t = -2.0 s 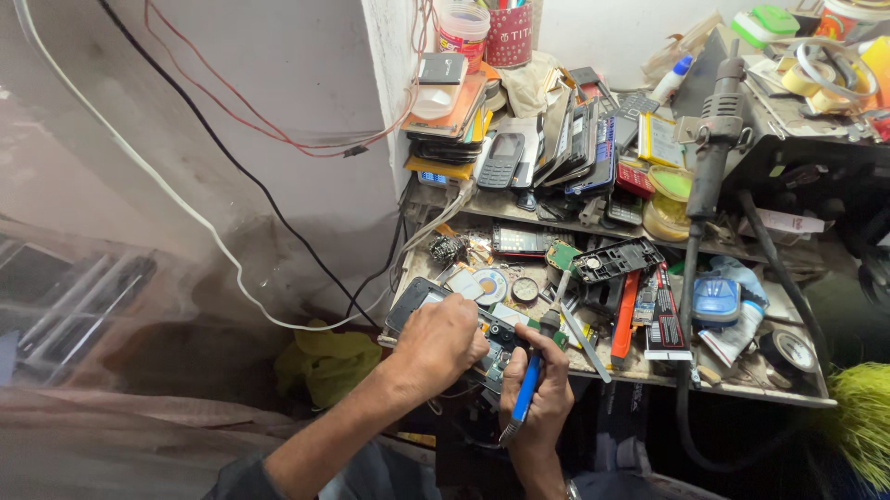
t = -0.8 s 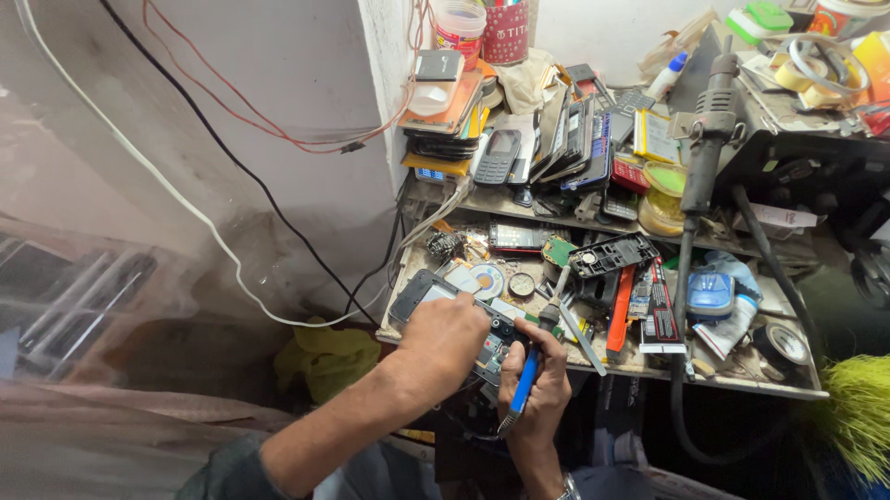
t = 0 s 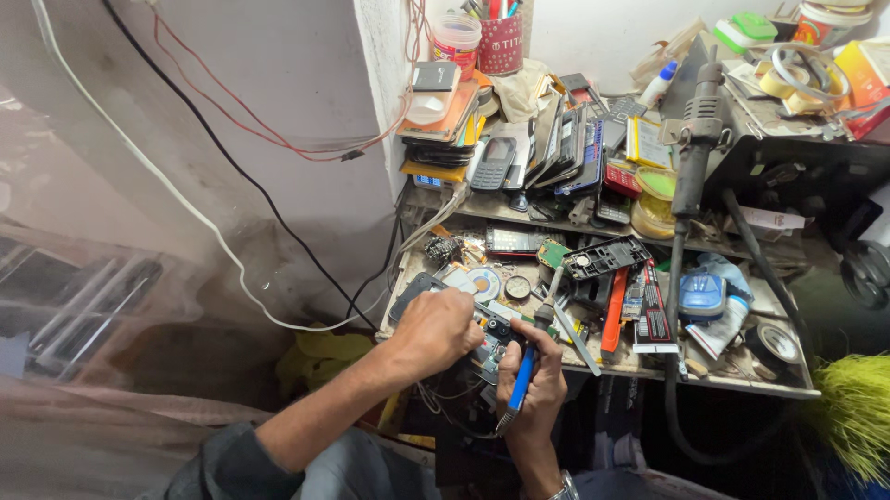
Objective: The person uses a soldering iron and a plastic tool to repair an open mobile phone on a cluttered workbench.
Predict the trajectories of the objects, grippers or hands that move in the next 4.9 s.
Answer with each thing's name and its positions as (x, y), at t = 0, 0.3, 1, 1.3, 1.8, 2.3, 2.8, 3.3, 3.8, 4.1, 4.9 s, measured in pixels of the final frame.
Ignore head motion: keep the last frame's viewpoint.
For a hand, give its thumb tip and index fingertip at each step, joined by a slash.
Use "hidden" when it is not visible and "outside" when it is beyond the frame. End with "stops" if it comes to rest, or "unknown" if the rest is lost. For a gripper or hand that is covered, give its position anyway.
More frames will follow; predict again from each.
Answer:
blue-handled soldering iron: (526, 369) (526, 368) (526, 368) (527, 368) (527, 367) (527, 369) (528, 362) (525, 354) (536, 394) (559, 387) (542, 403)
thin white wire: (428, 396) (428, 393) (418, 386) (420, 386) (429, 392) (432, 394) (433, 394) (376, 372) (368, 372) stops
left hand: (480, 331)/(460, 323) (474, 326)/(458, 322) (466, 325)/(463, 321) (473, 323)/(470, 320) (463, 340)/(457, 336) (457, 350)/(456, 338) (433, 368)/(425, 358) (460, 365)/(455, 361) (450, 359)/(445, 356) (445, 350)/(440, 347) (442, 346)/(439, 345)
right hand: (512, 345)/(526, 326) (509, 344)/(526, 324) (509, 346)/(525, 324) (509, 346)/(528, 327) (510, 345)/(528, 327) (510, 348)/(529, 329) (512, 341)/(530, 319) (514, 332)/(524, 309) (513, 365)/(519, 344) (543, 378)/(540, 354) (514, 392)/(519, 378)

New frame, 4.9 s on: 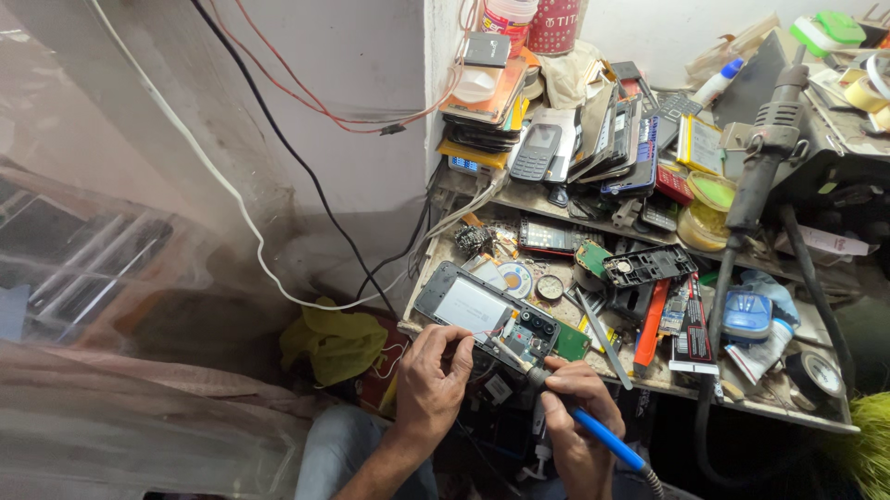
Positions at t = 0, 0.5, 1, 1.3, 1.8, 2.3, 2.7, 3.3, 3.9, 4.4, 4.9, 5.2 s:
blue-handled soldering iron: (576, 411) (576, 412) (571, 412) (571, 412) (571, 412) (571, 414) (567, 413) (574, 417) (594, 407) (589, 405) (583, 403) (582, 403)
left hand: (474, 341)/(469, 339) (474, 340)/(467, 338) (474, 341)/(469, 339) (473, 340)/(468, 339) (473, 341)/(468, 339) (473, 340)/(467, 338) (472, 340)/(467, 340) (471, 339)/(464, 338) (484, 341)/(475, 329) (485, 330)/(479, 327) (454, 337)/(458, 316) (452, 331)/(463, 315)
right hand: (545, 396)/(552, 382) (546, 398)/(552, 384) (541, 399)/(549, 386) (540, 400)/(546, 387) (540, 400)/(546, 386) (539, 397)/(544, 386) (534, 396)/(539, 385) (542, 399)/(544, 386) (566, 394)/(569, 380) (563, 389)/(565, 375) (554, 384)/(555, 367) (553, 385)/(555, 366)

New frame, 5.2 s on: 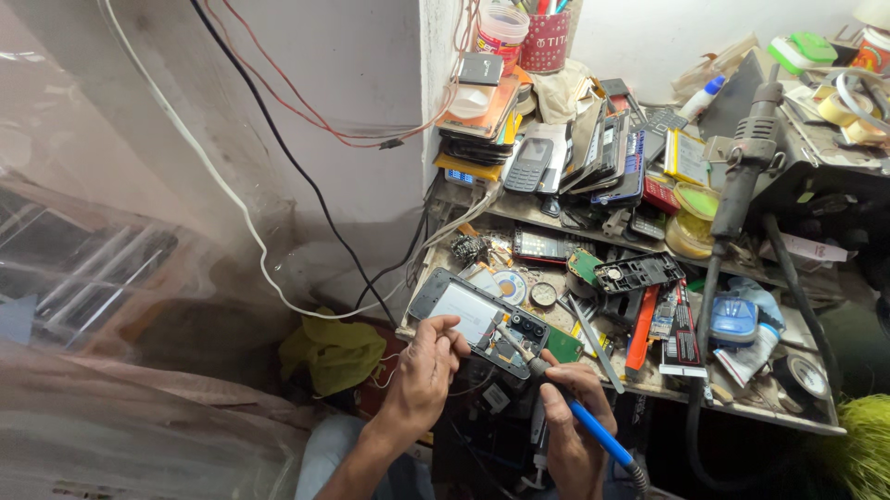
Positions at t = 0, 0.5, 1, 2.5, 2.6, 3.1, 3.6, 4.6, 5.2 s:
blue-handled soldering iron: (574, 407) (579, 406) (580, 408) (535, 398) (532, 398) (568, 403) (579, 407) (572, 408) (572, 408)
thin white wire: (387, 369) (466, 390) (382, 374) stops
left hand: (448, 338)/(459, 322) (452, 354)/(456, 349) (454, 380)/(453, 352) (477, 366)/(476, 347) (479, 364)/(478, 344) (465, 347)/(466, 329) stops
right hand: (547, 390)/(548, 372) (553, 387)/(555, 373) (555, 386)/(558, 372) (510, 367)/(530, 353) (504, 365)/(526, 352) (546, 389)/(553, 354) (558, 393)/(557, 366) (545, 393)/(541, 372) (544, 394)/(541, 372)

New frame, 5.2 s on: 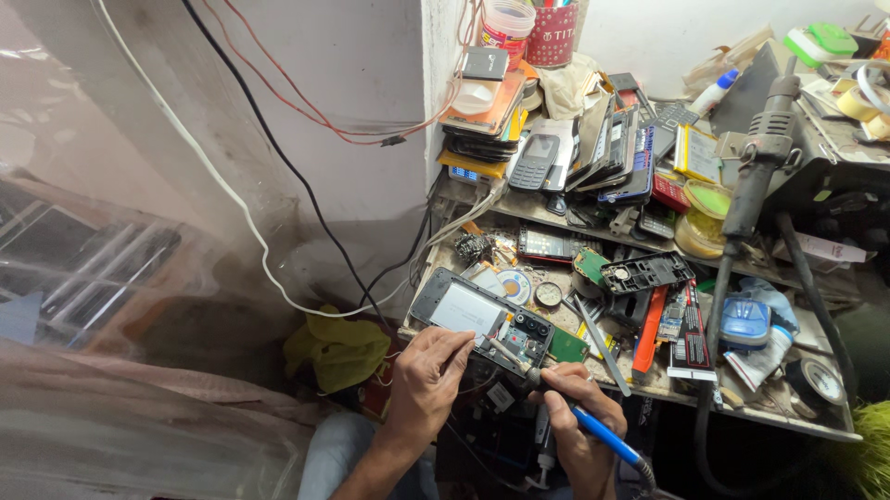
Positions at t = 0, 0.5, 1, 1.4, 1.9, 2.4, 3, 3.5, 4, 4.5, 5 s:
blue-handled soldering iron: (576, 411) (573, 412) (573, 410) (576, 411) (574, 410) (579, 408) (509, 372) (531, 357) (549, 365) (526, 368) (541, 370)
left hand: (471, 347)/(473, 332) (471, 346)/(473, 333) (471, 345)/(474, 332) (472, 344)/(474, 333) (472, 344)/(475, 331) (471, 344)/(473, 332) (463, 338)/(460, 332) (493, 344)/(485, 326) (507, 332)/(502, 324) stops
right hand: (548, 397)/(545, 374) (547, 399)/(543, 376) (548, 398)/(544, 376) (551, 395)/(547, 374) (548, 396)/(544, 374) (553, 394)/(548, 368) (474, 340)/(485, 319) (506, 330)/(525, 313) (527, 335)/(548, 319) (512, 338)/(519, 326) (535, 342)/(540, 323)

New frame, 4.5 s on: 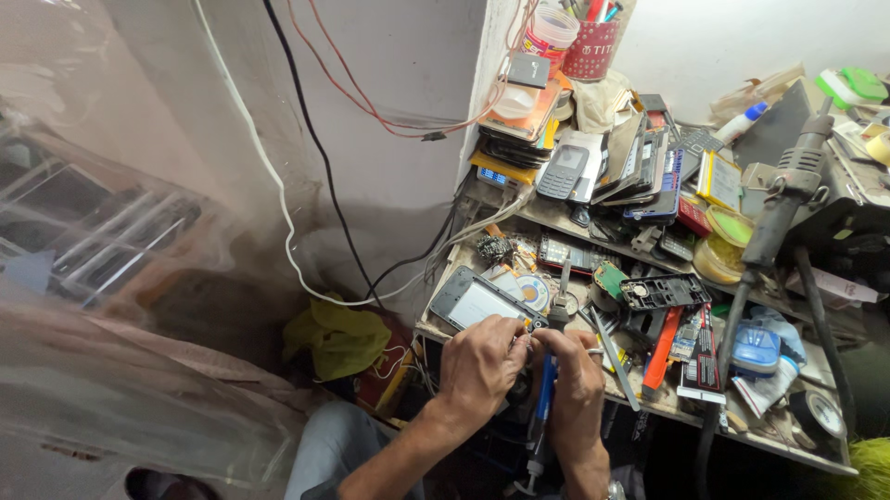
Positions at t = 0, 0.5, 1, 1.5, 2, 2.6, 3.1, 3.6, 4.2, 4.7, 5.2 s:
blue-handled soldering iron: (548, 375) (563, 378) (547, 376) (581, 377) (548, 370) (587, 382) (615, 411) (665, 396) (675, 485) (636, 495) (631, 491)
thin white wire: (394, 361) (393, 360) (392, 363) (395, 362) (397, 362) (396, 362) (399, 360) (485, 385) (499, 388) stops
left hand: (530, 336)/(519, 326) (526, 339)/(518, 332) (526, 341)/(517, 335) (526, 340)/(517, 333) (525, 342)/(517, 334) (524, 342)/(516, 337) (485, 337)/(488, 329) (480, 348)/(483, 340) (495, 352)/(495, 338) stops
right hand: (534, 344)/(545, 332) (558, 350)/(567, 332) (536, 348)/(542, 331) (565, 348)/(585, 335) (532, 351)/(546, 326) (574, 355)/(591, 343) (592, 376)/(609, 365) (675, 376)/(647, 351) (681, 469)/(673, 436) (622, 472)/(640, 453) (617, 472)/(631, 452)

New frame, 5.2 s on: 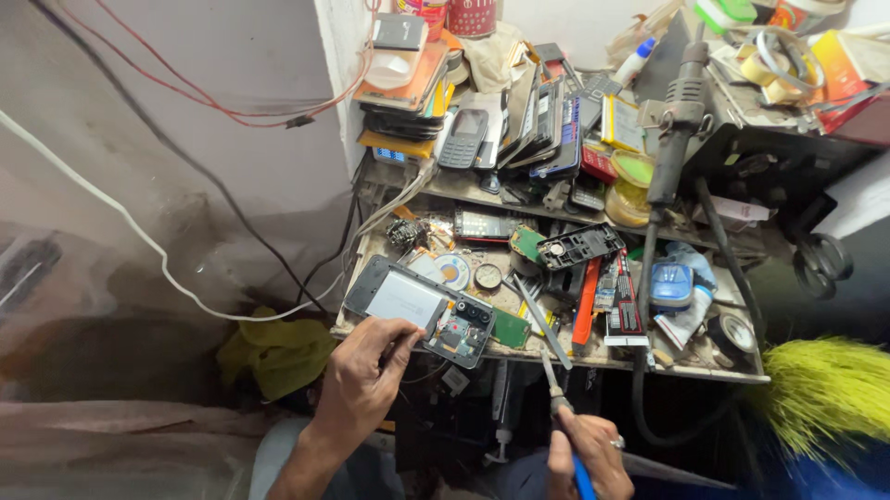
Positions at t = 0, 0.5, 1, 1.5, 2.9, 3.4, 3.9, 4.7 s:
blue-handled soldering iron: (572, 447) (608, 420) (611, 404) (588, 325) (499, 369) (500, 362) (495, 360) (522, 336)
thin white wire: (424, 378) (422, 376) (419, 377) (313, 379) (319, 380) (314, 380) (320, 374) (325, 369)
left hand: (414, 338)/(412, 327) (419, 336)/(413, 328) (417, 335)/(412, 328) (423, 335)/(416, 332) (427, 332)/(421, 326) (451, 344)/(452, 327) (428, 324)/(425, 317) (441, 321)/(437, 311)
right hand: (558, 431)/(568, 409) (636, 433)/(624, 399) (647, 408)/(618, 384) (564, 302)/(557, 282) (471, 335)/(481, 320) (473, 332)/(485, 311) (468, 328)/(477, 307) (492, 314)/(505, 279)

